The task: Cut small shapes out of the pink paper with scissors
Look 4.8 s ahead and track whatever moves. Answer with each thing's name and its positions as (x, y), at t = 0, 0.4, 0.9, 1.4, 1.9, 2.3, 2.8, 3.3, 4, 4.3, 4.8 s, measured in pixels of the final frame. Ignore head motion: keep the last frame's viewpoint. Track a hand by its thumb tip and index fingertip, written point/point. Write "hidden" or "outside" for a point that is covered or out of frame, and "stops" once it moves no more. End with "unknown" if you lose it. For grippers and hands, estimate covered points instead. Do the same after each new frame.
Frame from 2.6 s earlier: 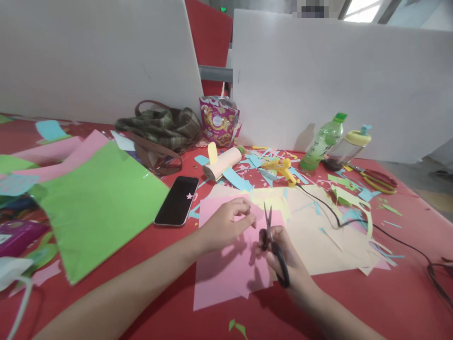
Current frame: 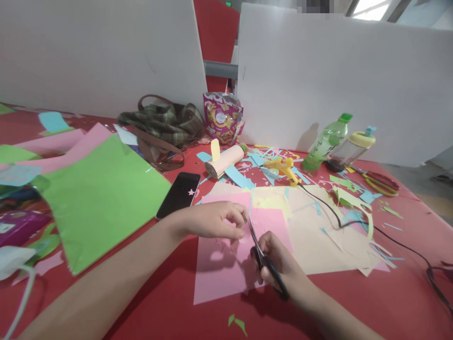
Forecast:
black-handled scissors: (260, 255) (259, 257) (265, 246) (272, 246) (284, 237) (287, 236) (289, 236) (272, 243) (265, 251) stops
small pink paper piece: (247, 224) (243, 227) (247, 234) (258, 260) (258, 240) (264, 244) (268, 240) (258, 215) (256, 227) stops
left hand: (221, 238)/(212, 252) (217, 242)/(203, 247) (218, 246)/(209, 253) (233, 269)/(220, 278) (224, 241)/(224, 253) (242, 252)/(236, 259) (243, 240)/(237, 254) (233, 216)/(226, 229) (226, 228)/(224, 241) (227, 229)/(224, 241) (226, 230)/(218, 242)
right hand: (239, 274)/(241, 257) (234, 278)/(239, 262) (236, 264)/(247, 250) (229, 267)/(249, 250) (243, 242)/(259, 238) (245, 239)/(260, 236) (247, 240)/(262, 236) (250, 260)/(247, 247) (248, 276)/(242, 256) (246, 277)/(241, 257) (248, 275)/(243, 261)

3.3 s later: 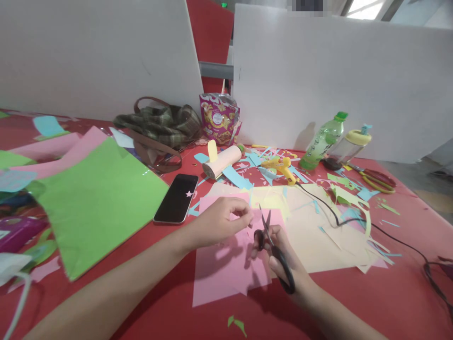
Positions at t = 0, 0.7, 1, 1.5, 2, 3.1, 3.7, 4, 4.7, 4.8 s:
black-handled scissors: (269, 243) (262, 251) stops
small pink paper piece: (255, 215) (253, 227) stops
left hand: (230, 217)/(224, 230) (223, 229)/(222, 242) (225, 230)/(222, 241) (224, 231)/(216, 243) (222, 231)/(214, 243) (220, 231)/(209, 246) (219, 233)/(212, 248) stops
right hand: (248, 260)/(245, 247) (245, 276)/(240, 256) (243, 277)/(239, 258) (246, 275)/(241, 261) (245, 276)/(241, 260) (239, 278)/(241, 261) (239, 276)/(239, 257) stops

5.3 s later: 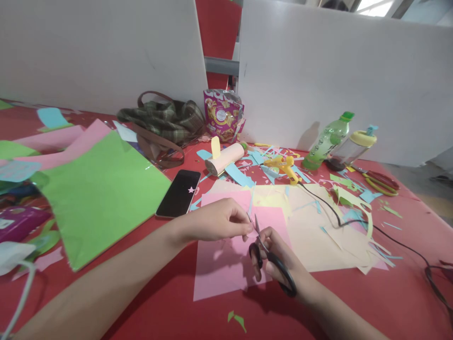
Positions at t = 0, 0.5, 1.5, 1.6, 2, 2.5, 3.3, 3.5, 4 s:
black-handled scissors: (263, 247) (266, 245) (269, 243) (270, 242) (270, 241) (271, 240) (270, 240) (270, 241) (279, 237)
small pink paper piece: (254, 227) (258, 227) (263, 228) (263, 228) (265, 227) (267, 227) (267, 228) (266, 227) (263, 231)
left hand: (228, 232)/(220, 246) (233, 227)/(224, 241) (244, 227)/(232, 243) (244, 226)/(232, 242) (244, 226)/(232, 243) (244, 227)/(237, 245) (246, 227)/(237, 247) (245, 225)/(231, 244) (236, 232)/(230, 247)
right hand: (241, 268)/(241, 251) (252, 269)/(241, 250) (253, 260)/(243, 247) (255, 261)/(243, 246) (249, 257)/(242, 243) (250, 257)/(243, 243) (250, 256)/(245, 243) (248, 255)/(246, 244) (254, 247)/(256, 238)

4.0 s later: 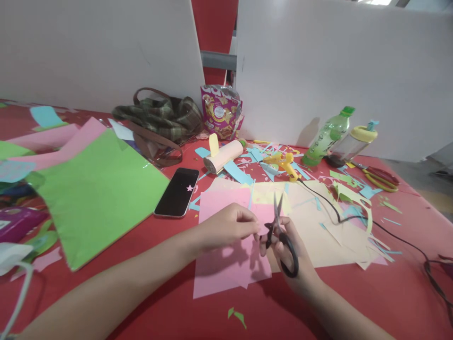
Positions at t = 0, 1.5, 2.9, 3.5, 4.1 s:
black-handled scissors: (279, 234) (280, 235) (287, 231) (270, 234) (264, 239)
small pink paper piece: (262, 229) (264, 241) (265, 236) (255, 215) (256, 216)
left hand: (235, 229)/(229, 244) (238, 238)/(233, 251) (243, 232)/(233, 250) (234, 213)/(226, 230) (234, 215)/(226, 232)
right hand: (253, 245)/(256, 235) (239, 242)/(253, 231) (247, 234)/(263, 229) (245, 241)/(250, 238) (250, 259)/(242, 247)

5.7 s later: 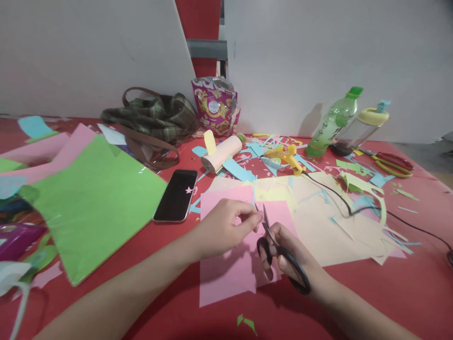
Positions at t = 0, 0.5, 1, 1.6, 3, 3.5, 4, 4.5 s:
black-handled scissors: (273, 242) (273, 241) (273, 240) (274, 240) (274, 248) (272, 244) (297, 227) (295, 227)
small pink paper piece: (263, 216) (263, 217) (265, 219) (268, 222) (268, 229) (268, 229) (277, 236) (274, 236)
left hand: (237, 216)/(234, 236) (239, 217)/(236, 237) (242, 219)/(238, 241) (245, 220)/(240, 244) (241, 229)/(235, 253) (241, 225)/(231, 250) (254, 239)/(246, 262) (248, 233)/(242, 252)
right hand: (258, 261)/(254, 252) (258, 261)/(253, 250) (258, 259)/(251, 250) (255, 255)/(249, 247) (253, 261)/(247, 257) (249, 255)/(248, 255) (253, 237)/(268, 229) (250, 240)/(264, 228)

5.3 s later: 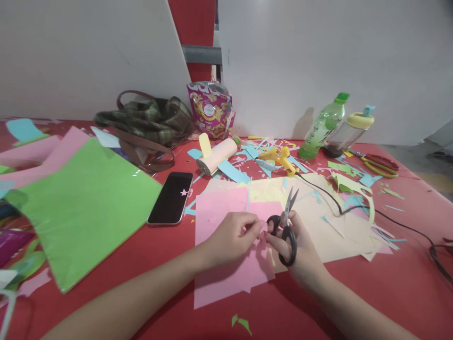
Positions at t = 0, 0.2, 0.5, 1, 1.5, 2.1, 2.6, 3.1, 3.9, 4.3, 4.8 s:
black-handled scissors: (285, 225) (269, 232) (268, 235) (267, 237) stops
small pink paper piece: (264, 227) (254, 209) (251, 205) (255, 211) (255, 211) (256, 212) (256, 212) (256, 211) (256, 212) stops
left hand: (237, 225)/(234, 244) (230, 211)/(226, 229) (227, 204)/(222, 223) (231, 212)/(226, 230) (231, 213)/(226, 231) (232, 213)/(225, 231) (231, 212)/(226, 230) (231, 213)/(225, 231) (230, 212)/(226, 232) (231, 212)/(227, 231) (229, 214)/(223, 233)
right hand: (243, 236)/(259, 230) (240, 243)/(252, 238) (252, 256)/(246, 248) (252, 255)/(246, 250) (252, 255)/(246, 250) (252, 255)/(245, 250) (251, 256)/(245, 251) (252, 256)/(245, 251) (251, 253)/(246, 252) (250, 254)/(247, 253) (251, 258)/(249, 254)

